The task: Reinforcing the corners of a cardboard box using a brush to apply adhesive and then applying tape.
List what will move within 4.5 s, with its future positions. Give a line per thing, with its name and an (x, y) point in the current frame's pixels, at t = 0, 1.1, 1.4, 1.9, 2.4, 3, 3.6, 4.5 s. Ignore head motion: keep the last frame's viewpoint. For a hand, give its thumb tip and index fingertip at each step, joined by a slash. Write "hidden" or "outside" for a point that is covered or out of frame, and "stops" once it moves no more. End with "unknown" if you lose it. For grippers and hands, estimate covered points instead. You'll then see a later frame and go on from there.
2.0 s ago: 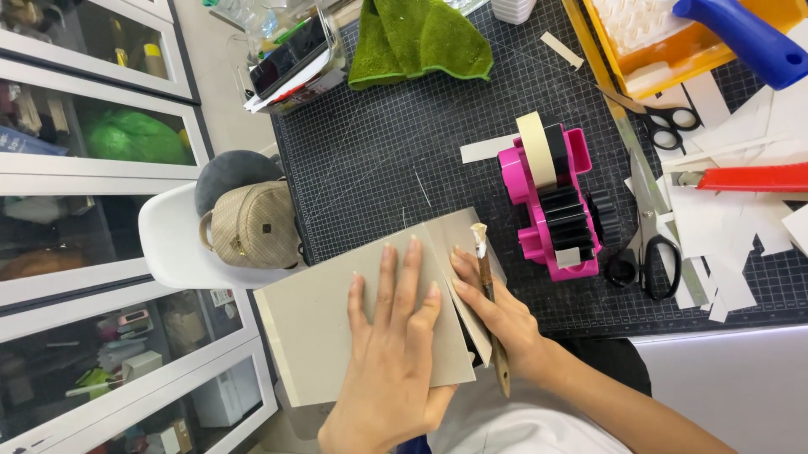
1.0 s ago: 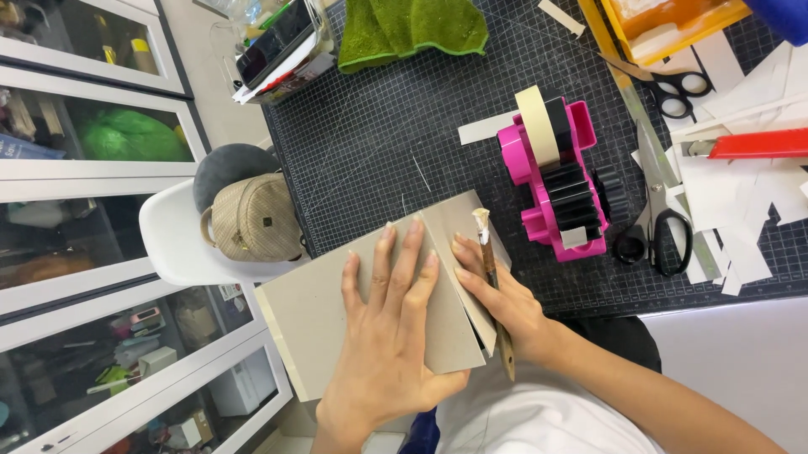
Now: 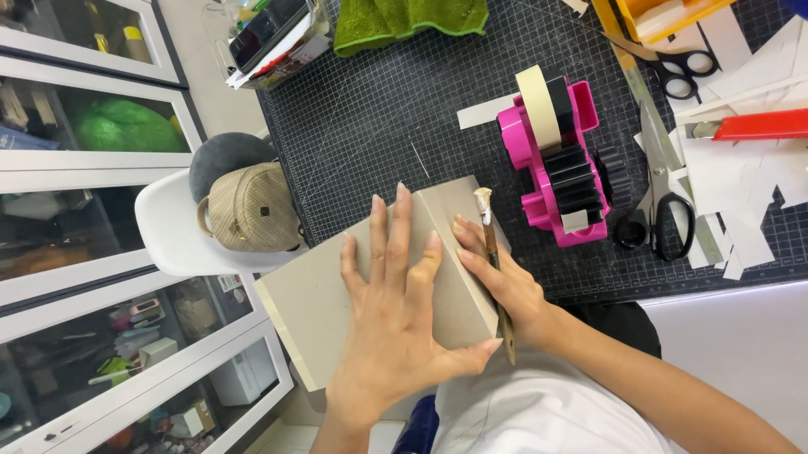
grey cardboard box: (376, 288) (381, 281) (378, 275) (382, 272) (383, 274) (381, 276) (385, 276) (389, 278)
wooden glue brush: (496, 274) (564, 195) (536, 158) (525, 136) (546, 197) (589, 262) (604, 288) (588, 298)
left hand: (500, 343)/(442, 245) (503, 343)/(437, 249) (502, 340)/(433, 256) (501, 339)/(430, 260) (504, 348)/(432, 261) (494, 370)/(432, 258) (457, 301)/(434, 263) (457, 300)/(435, 264)
right hand: (474, 311)/(463, 256) (629, 162)/(538, 196) (557, 114)/(507, 167) (538, 101)/(496, 141) (563, 168)/(520, 201) (593, 241)/(559, 274) (611, 283)/(575, 304) (587, 293)/(562, 306)

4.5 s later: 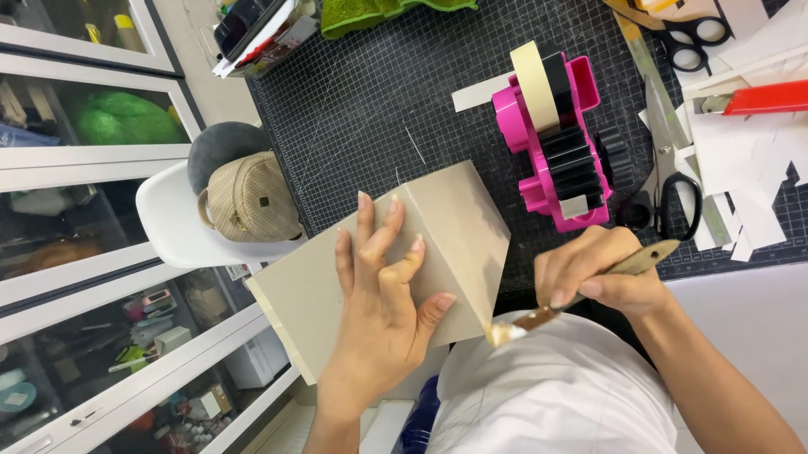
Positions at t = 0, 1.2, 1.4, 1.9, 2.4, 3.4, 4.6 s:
grey cardboard box: (376, 275) (377, 270) (377, 272) (374, 278) (346, 289) (335, 296) (313, 261)
wooden glue brush: (583, 290) (560, 236) (534, 191) (504, 121) outside stops
piece of masking tape: hidden hidden hidden hidden hidden (544, 154) (430, 215)
left hand: (447, 295)/(423, 259) (440, 290)/(423, 258) (440, 291)/(423, 262) (437, 294)/(421, 260) (436, 293)/(420, 257) (397, 278)/(419, 250) (373, 246)/(385, 205)
right hand: (581, 285)/(556, 299) (550, 232)/(533, 247) (524, 183)/(503, 194) (509, 104)/(482, 102) (655, 26)/(638, 10) (551, 118)/(573, 141) (436, 202)/(435, 205)

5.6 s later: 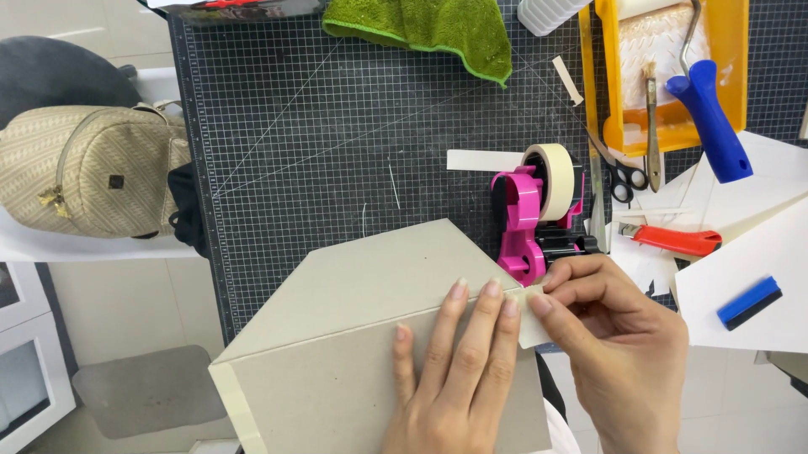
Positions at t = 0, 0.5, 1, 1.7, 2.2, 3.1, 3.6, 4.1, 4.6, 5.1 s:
grey cardboard box: (381, 353) (380, 352) (386, 358) (388, 379) (391, 385) (413, 381) (424, 382) (450, 377) (473, 385) (472, 401)
piece of masking tape: (532, 318) (527, 315) (535, 313) (533, 313) (536, 320) (526, 313) (518, 303) (508, 298) (518, 306) (527, 314)
left hand: (492, 349)/(513, 302) (494, 351)/(512, 303) (494, 353)/(512, 300) (473, 385)/(510, 311) (463, 398)/(514, 312) (475, 385)/(520, 306) (474, 383)/(521, 303) (478, 382)/(519, 303) (479, 386)/(521, 303) (507, 383)/(536, 332)
right hand: (535, 303)/(545, 306) (532, 304)/(545, 309) (522, 336)/(541, 254) (522, 274)/(526, 299) (517, 280)/(567, 304) (532, 292)/(546, 333) (538, 293)/(495, 268) (531, 272)/(512, 287) (570, 294)/(510, 280) (574, 284)/(540, 246)

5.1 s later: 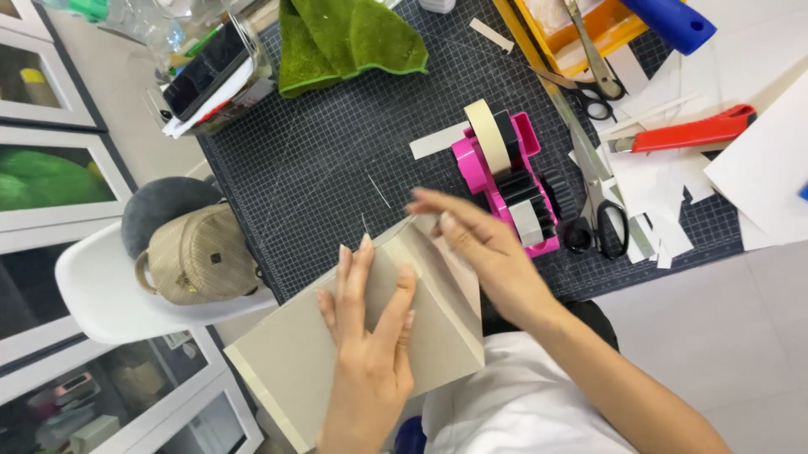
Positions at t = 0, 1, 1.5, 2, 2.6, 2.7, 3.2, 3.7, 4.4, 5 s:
grey cardboard box: (360, 334) (320, 336) (316, 334) (317, 333) (318, 332) (318, 332) (316, 335) (324, 345) (346, 335) (359, 331)
piece of masking tape: (524, 218) (470, 283) (456, 294) (457, 293) (458, 290) (458, 290) (424, 292) (428, 288) stops
left hand: (400, 317)/(410, 269) (414, 332)/(398, 294) (391, 323)/(400, 290) (393, 322)/(399, 286) (406, 319)/(397, 284) (408, 319)/(396, 283) (407, 321)/(396, 286) (417, 327)/(386, 296) (461, 402)/(449, 386) (422, 355)/(416, 308)
right hand: (444, 221)/(416, 199) (468, 274)/(470, 275) (452, 284)/(450, 285) (451, 282)/(451, 285) (453, 282)/(455, 281) (454, 282)/(456, 279) (427, 316)/(401, 211) (396, 246)/(382, 246) (429, 277)/(455, 304) (433, 279)/(453, 311)

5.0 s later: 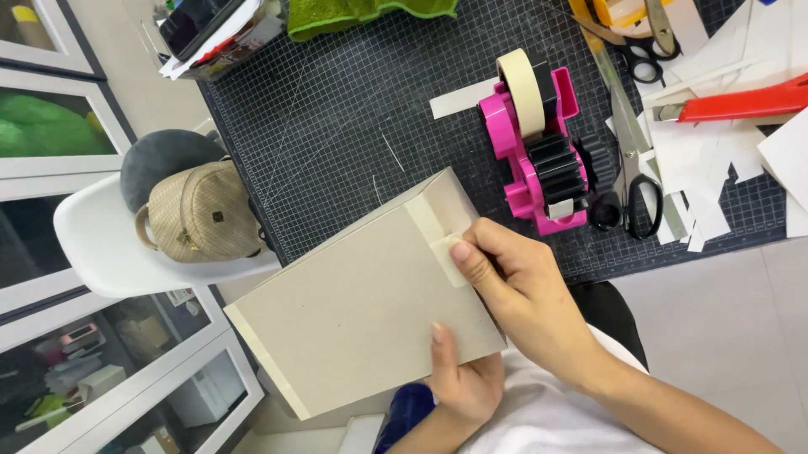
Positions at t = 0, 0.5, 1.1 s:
grey cardboard box: (369, 298) (376, 290) (386, 284)
right hand: (456, 245)/(475, 283) (462, 245)/(476, 278) (462, 247)/(467, 265)

